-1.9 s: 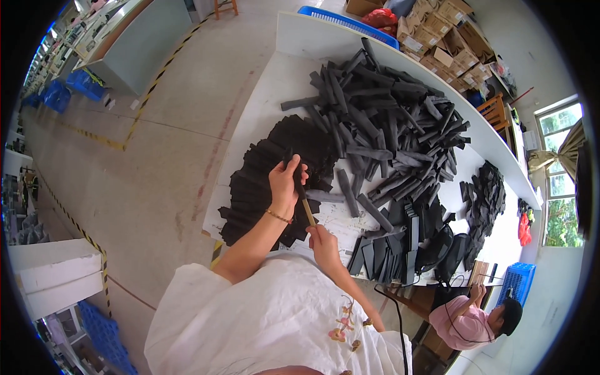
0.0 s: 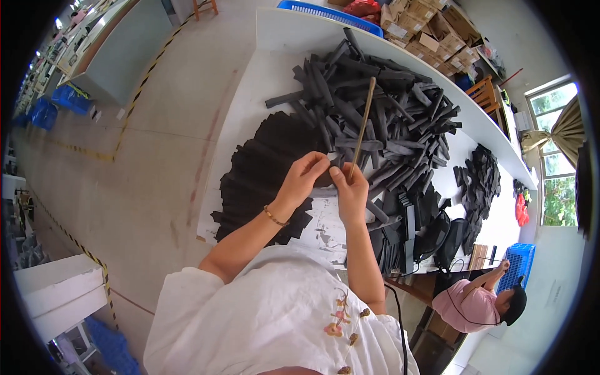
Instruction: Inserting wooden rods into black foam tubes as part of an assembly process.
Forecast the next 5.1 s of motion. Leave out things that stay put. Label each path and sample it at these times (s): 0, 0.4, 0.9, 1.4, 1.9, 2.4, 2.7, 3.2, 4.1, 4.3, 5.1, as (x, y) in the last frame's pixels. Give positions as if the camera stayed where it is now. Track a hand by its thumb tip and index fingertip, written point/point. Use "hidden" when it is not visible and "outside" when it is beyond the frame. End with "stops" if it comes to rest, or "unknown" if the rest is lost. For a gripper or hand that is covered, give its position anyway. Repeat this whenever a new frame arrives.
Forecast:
wooden stick: (364, 127) (365, 130) (424, 129) (339, 167) (328, 183) (324, 180) (293, 179) (299, 204) (294, 221) (307, 241) (339, 177)
dark fabric tube: (334, 169) (334, 196) (364, 174) hidden hidden hidden hidden hidden hidden hidden hidden
dark fabric tube: hidden hidden hidden hidden (296, 153) (312, 167) (288, 173) (288, 174) (270, 177) (273, 189) (284, 154)
left hand: (325, 161)/(327, 164) (336, 196)/(335, 204) (327, 223)/(329, 230) (277, 164)/(276, 161) (293, 158)/(295, 155) (312, 173)/(313, 170) (277, 150)/(286, 143) (286, 157)/(291, 157) (256, 138)/(264, 142) (227, 128)/(241, 130) (278, 136)/(283, 139)
right hand: (337, 166)/(338, 169) (348, 159)/(349, 172) (390, 148)/(390, 157) (351, 197)/(355, 191) (348, 208)/(349, 202) (332, 191)/(333, 184) (312, 201)/(307, 195) (304, 221)/(302, 222) (318, 260)/(316, 264) (336, 261)/(334, 266) (325, 224)/(332, 218)

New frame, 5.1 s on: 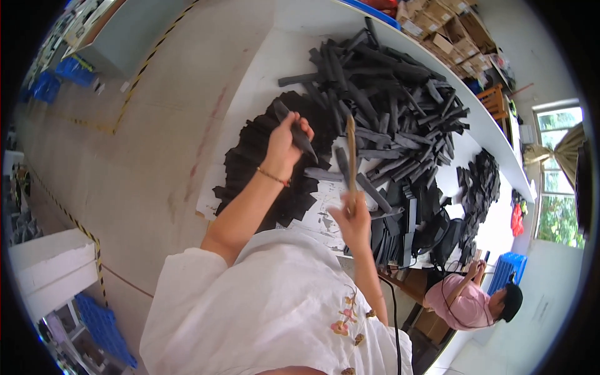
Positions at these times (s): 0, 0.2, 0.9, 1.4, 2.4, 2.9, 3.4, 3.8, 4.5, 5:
wooden stick: (352, 159) (313, 144) (368, 142) (370, 115) (305, 229) (309, 230) (303, 234) (311, 239) (342, 252) (347, 270)
dark fabric tube: (296, 131) (301, 163) (332, 189) (345, 181) hidden hidden hidden hidden hidden hidden
dark fabric tube: hidden hidden hidden hidden (269, 225) (286, 223) (299, 232) (292, 225) (270, 220) (305, 224)
left hand: (292, 113)/(297, 116) (294, 125)/(296, 129) (333, 171)/(336, 168) (268, 129)/(278, 133) (269, 215)/(270, 211) (290, 219)/(290, 218) (289, 218)/(292, 213) (282, 208)/(286, 210) (242, 193)/(259, 196) (282, 178)/(292, 180)
right hand: (333, 206)/(341, 201) (315, 191)/(318, 187) (335, 184)/(347, 174) (357, 163)/(359, 161) (331, 245)/(328, 243) (330, 246)/(328, 246) (322, 245)/(315, 242) (322, 253)/(321, 256) (365, 278)/(364, 283) (369, 293)/(370, 299)

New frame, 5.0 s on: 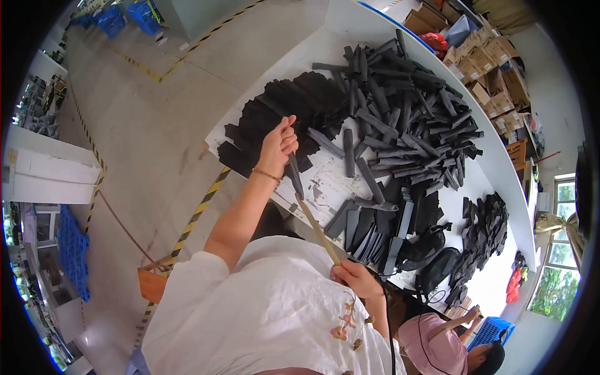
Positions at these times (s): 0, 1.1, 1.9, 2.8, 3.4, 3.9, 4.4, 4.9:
wooden stick: (319, 232) (348, 131) (399, 131) (479, 156) (346, 101) (343, 109) (375, 95) (327, 119)
dark fabric tube: (292, 167) (319, 183) (329, 172) (421, 144) hidden hidden hidden hidden
stack of black fabric sleeves: (281, 120) (281, 120) (281, 120) (281, 120) (281, 120) (300, 126) (318, 110) (287, 136)
left hand: (285, 115)/(293, 121) (325, 161)/(328, 161) (332, 180)/(330, 171) (308, 199)/(312, 203) (289, 67)/(279, 63) (314, 93)/(302, 86) (333, 72)/(325, 71) (276, 103)/(275, 103)
right hand: (336, 267)/(334, 276) (332, 180)/(335, 180) (362, 166)/(364, 161) (451, 161)/(449, 165) (342, 118)/(345, 132) (331, 121)/(343, 138) (349, 104)/(355, 112) (301, 136)/(314, 150)

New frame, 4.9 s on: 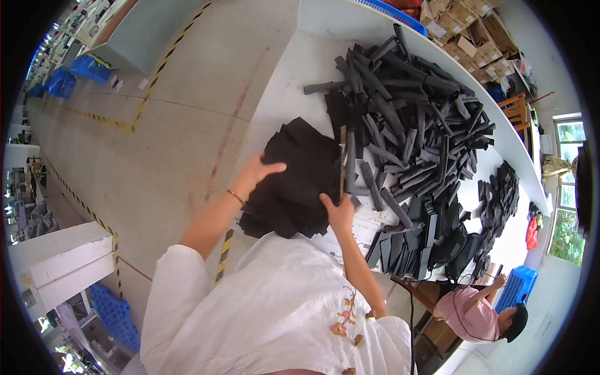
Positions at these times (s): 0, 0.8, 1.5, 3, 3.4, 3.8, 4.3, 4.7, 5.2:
wooden stick: (342, 164) (369, 125) (338, 110) (315, 118) (329, 91) (299, 159) (348, 200) (355, 212) (384, 230)
small bunch of black fabric sleeves: (337, 111) (337, 111) (337, 111) (328, 120) (347, 118) (314, 155) (319, 157) hidden hidden
dark fabric tube: hidden (341, 226) (341, 226) (341, 226) (341, 226) (341, 226) (340, 223) (374, 253) (357, 214)
left hand: (285, 169)/(279, 159) (294, 196)/(276, 160) (317, 208)/(319, 179) unknown
right hand: (321, 195)/(336, 200) (359, 150)/(367, 153) (346, 132)/(352, 132) (337, 135)/(338, 123) (353, 126)/(362, 114) (317, 169)/(328, 151) (347, 229)/(350, 225) (372, 249)/(371, 245) (410, 258)/(404, 253)

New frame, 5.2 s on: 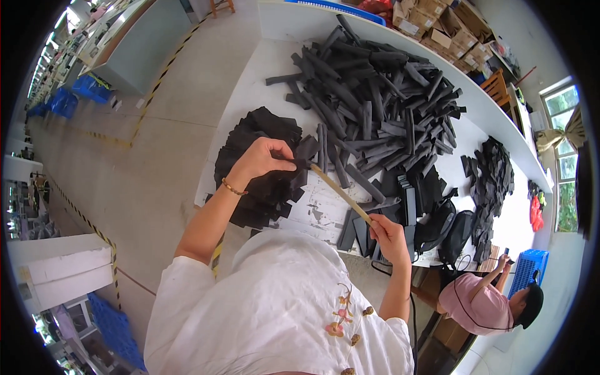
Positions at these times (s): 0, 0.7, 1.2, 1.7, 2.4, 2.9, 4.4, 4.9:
wooden stick: (341, 193) (323, 179) (310, 194) (332, 203) (333, 143) (386, 119) (317, 172) (311, 178)
dark fabric tube: (294, 163) (320, 182) (293, 172) (299, 163) (315, 169) (345, 173) hidden hidden
left hand: (293, 167)/(289, 161) (320, 175)/(320, 155) (286, 145)/(292, 149) (242, 128)/(260, 133) (303, 129)/(304, 141) (349, 189)/(350, 194) (265, 165)/(264, 163) (272, 165)/(270, 163)
right hand: (375, 222)/(369, 218) (335, 197)/(329, 195) (319, 210)/(316, 206) (350, 231)/(345, 232) (323, 195)/(333, 180) (356, 159)/(360, 160) (350, 192)/(348, 185) (344, 193)/(343, 185)

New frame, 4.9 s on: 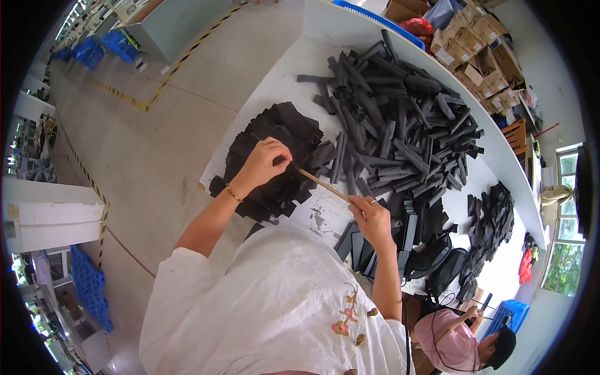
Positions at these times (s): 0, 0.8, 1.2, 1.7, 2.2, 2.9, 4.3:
wooden stick: (323, 185) (306, 193) (315, 201) (316, 198) (342, 162) (417, 123) (429, 135)
dark fabric tube: (284, 164) (295, 178) (303, 168) (302, 166) (298, 160) (359, 182) hidden
left hand: (288, 163)/(287, 160) (289, 153)/(297, 155) (309, 147)/(311, 152) (293, 134)/(311, 140) (270, 118)/(280, 123) (341, 210)/(332, 227) (311, 153)/(311, 146)
right hand: (353, 206)/(353, 198) (312, 208)/(311, 208) (322, 230)/(317, 233) (322, 223)/(319, 227) (328, 215)/(338, 201) (393, 148)/(387, 155) (411, 162)/(413, 160)

